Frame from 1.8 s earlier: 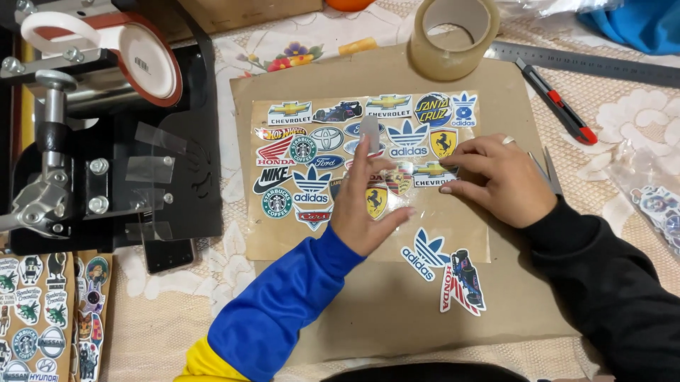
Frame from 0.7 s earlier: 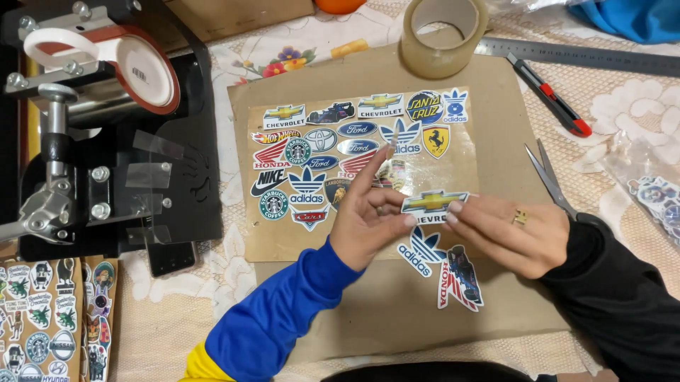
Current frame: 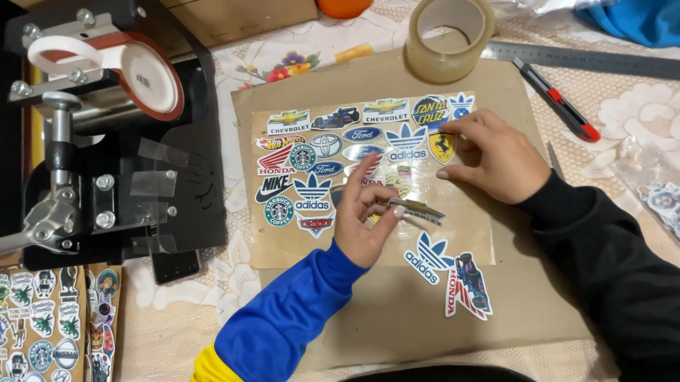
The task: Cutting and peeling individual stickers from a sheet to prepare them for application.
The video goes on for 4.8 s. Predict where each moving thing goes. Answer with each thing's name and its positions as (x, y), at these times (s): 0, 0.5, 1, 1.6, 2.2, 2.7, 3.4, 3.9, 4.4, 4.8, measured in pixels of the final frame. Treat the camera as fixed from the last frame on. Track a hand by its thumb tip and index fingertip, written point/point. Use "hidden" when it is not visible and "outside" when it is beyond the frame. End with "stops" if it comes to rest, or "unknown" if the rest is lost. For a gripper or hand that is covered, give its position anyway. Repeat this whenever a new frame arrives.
Chevrolet logo sticker: (418, 210) (422, 203) (424, 219) (428, 227) (426, 225) (406, 200) (372, 159) (398, 174) (439, 180) (441, 174)
yellow Ferrari shield sticker: (442, 146) (442, 146) (442, 146) (468, 143) (471, 142) (423, 207) (411, 214) (484, 120) (480, 114) (474, 116)
left hand: (398, 207)/(367, 155) (406, 206)/(387, 166) (414, 220)/(398, 168) (419, 227)/(398, 164) (417, 225)/(402, 197) (404, 217)/(366, 164) (391, 208)/(366, 180) (376, 186)/(380, 178) (422, 176)/(416, 172) (426, 172)/(418, 169)
right hand: (445, 171)/(444, 127) (441, 203)/(436, 196) (443, 176)/(445, 157) (487, 131)/(485, 130) (485, 129)/(483, 129) (441, 225)/(442, 218) (440, 239)/(429, 231) (505, 122)/(505, 125) (504, 115)/(501, 120) (498, 116)/(495, 120)

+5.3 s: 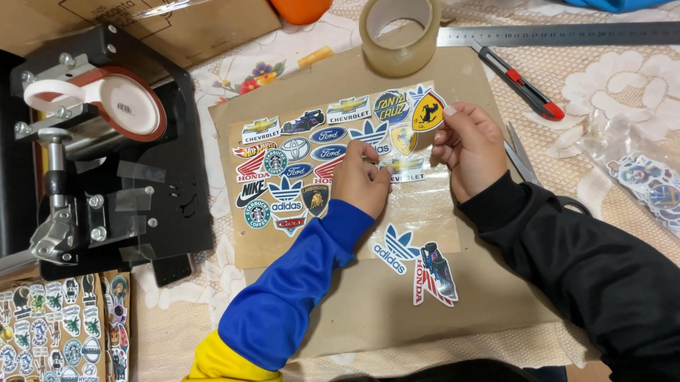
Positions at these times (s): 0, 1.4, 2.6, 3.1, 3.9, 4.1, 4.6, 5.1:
yellow Ferrari shield sticker: (427, 111) (377, 144) hidden hidden hidden hidden hidden hidden
yellow Ferrari shield sticker: (404, 139) (329, 128) (326, 141) (395, 143) hidden hidden hidden hidden
blue Adidas trefoil sticker: (370, 136) (370, 136) (370, 136) (370, 136) (370, 136) (364, 139) (352, 131) (352, 141)
short piece of clear tape: hidden hidden hidden (285, 98) (311, 104) (312, 103) (310, 104) (304, 103)
left hand: (386, 168)/(377, 159) (308, 146)/(305, 123) (326, 149)/(319, 143) (363, 170)/(281, 110) (379, 181)/(315, 113) (380, 181)/(315, 113) (380, 182)/(311, 114) (378, 183)/(304, 114)
right hand: (446, 112)/(446, 115) (367, 158)/(357, 131) (314, 150)/(314, 151) (366, 163)/(356, 135) (372, 154)/(365, 140) (365, 148)/(360, 138) (363, 143)/(355, 130) (364, 153)/(356, 141)

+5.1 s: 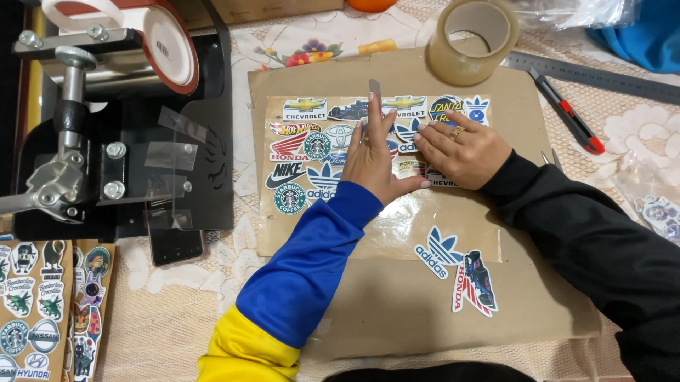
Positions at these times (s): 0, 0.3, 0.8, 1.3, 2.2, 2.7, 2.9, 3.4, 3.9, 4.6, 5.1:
yellow Ferrari shield sticker: hidden hidden hidden (460, 141) (463, 141) (461, 142) (457, 142) (455, 146) (461, 95) (496, 134) (486, 148)
short piece of clear tape: (374, 88) (376, 89) (403, 92) (429, 106) (436, 84) (435, 83) (434, 83) (437, 84) hidden hidden hidden
left hand: (428, 184)/(374, 99) (427, 185)/(374, 99) (430, 183)/(400, 104) (428, 180)/(426, 120) (460, 179)/(435, 93) (460, 179)/(434, 93) (460, 179)/(433, 93) (461, 179)/(437, 93) (441, 149)/(441, 98) (469, 171)/(453, 98) (460, 186)/(458, 117)
right hand: (423, 151)/(418, 137) (421, 150)/(416, 137) (429, 155)/(412, 142) (465, 155)/(459, 121) (462, 140)/(463, 140) (461, 137)/(462, 137) (456, 137)/(456, 136) (453, 142)/(462, 125) (462, 112)/(469, 89) (500, 126)/(490, 123) (483, 142)/(478, 116)

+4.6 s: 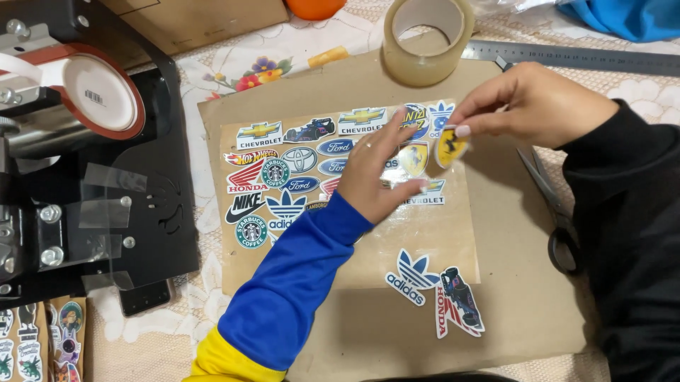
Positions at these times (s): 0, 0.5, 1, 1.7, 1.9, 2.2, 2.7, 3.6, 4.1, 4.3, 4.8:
yellow Ferrari shield sticker: (450, 145) (446, 159) (445, 159) hidden hidden hidden (454, 157) stops
narrow strip of clear tape: (107, 280) (107, 280) (107, 280) (107, 280) hidden hidden hidden (93, 292) outside outside (431, 291)
left hand: (432, 185)/(402, 109) (431, 198)/(416, 126) (431, 198)/(417, 128) (444, 216)/(457, 166) (441, 212)/(456, 166) (455, 206)/(463, 156) (230, 342)/(236, 327) (72, 295)/(76, 295) outside outside/(249, 372) (381, 313)/(370, 305)
right hand: (461, 131)/(451, 128) (450, 147)/(442, 120) (451, 143)/(439, 122) (578, 178)/(605, 132) (641, 253)/(650, 213) (474, 347)/(464, 299) (425, 307)/(396, 270) (392, 323)/(363, 286) (379, 354)/(362, 318) (390, 333)/(383, 298) (481, 281)/(472, 232)

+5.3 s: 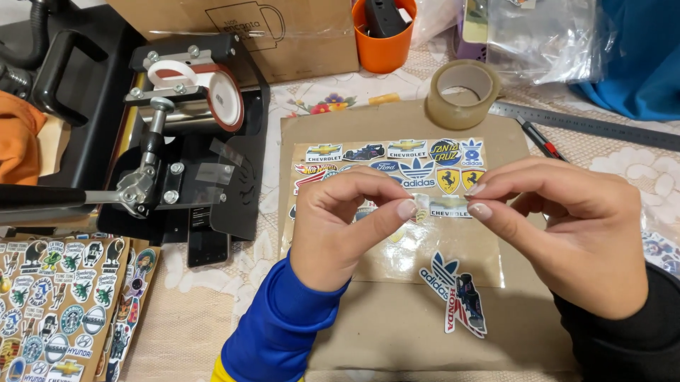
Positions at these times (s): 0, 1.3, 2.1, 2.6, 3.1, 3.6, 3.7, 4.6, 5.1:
narrow strip of clear tape: (441, 204) (477, 208) (222, 244) (226, 229) (234, 222) stops
wide strip of clear tape: (215, 173) (215, 173) (215, 173) (215, 173) (214, 167) (247, 189) (297, 219) (443, 246) (450, 230)
left hand: (413, 206)/(406, 203) (457, 251)/(444, 219) (224, 256)/(188, 229) (224, 226)/(185, 223) (231, 233)/(185, 225) (217, 258)/(194, 256) (258, 263)/(231, 267) (420, 257)/(429, 261) (418, 254)/(428, 244)
right hand: (473, 206)/(481, 201) (502, 189)/(511, 180) (236, 231)/(238, 229) (235, 221)/(238, 219) (220, 162)/(228, 172) (252, 184)/(255, 183) (307, 209)/(315, 218) (464, 250)/(458, 250) (476, 222)/(474, 213)

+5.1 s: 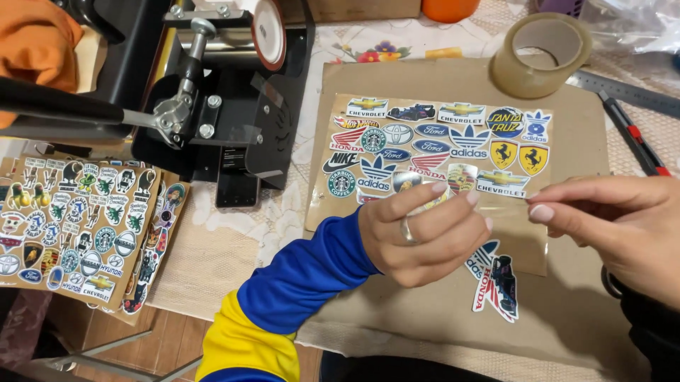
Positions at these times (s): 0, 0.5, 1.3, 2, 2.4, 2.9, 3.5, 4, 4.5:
black-handled scissors: (611, 190) (611, 190) (611, 190) (611, 190) (611, 190) (611, 190) (611, 190) (624, 241) (643, 244)
wide strip of clear tape: (508, 212) (522, 215) (509, 216) (512, 228) (526, 232) (511, 205) (500, 200) (471, 175) (488, 196)
left hand: (477, 233)/(488, 224) (480, 219)/(489, 221) (483, 223)/(496, 181) (482, 227)/(504, 219) (484, 231)/(515, 217) (482, 209)/(486, 195) (485, 201)/(484, 193) (446, 181)/(448, 168) (460, 197)/(469, 187)
right hand: (535, 207)/(533, 197) (555, 216)/(550, 201) (534, 222)/(534, 213) (549, 246)/(533, 229) (549, 262)/(547, 229) (537, 205)/(538, 198) (588, 195)/(559, 142) (625, 271)/(640, 237) (622, 279)/(643, 243)

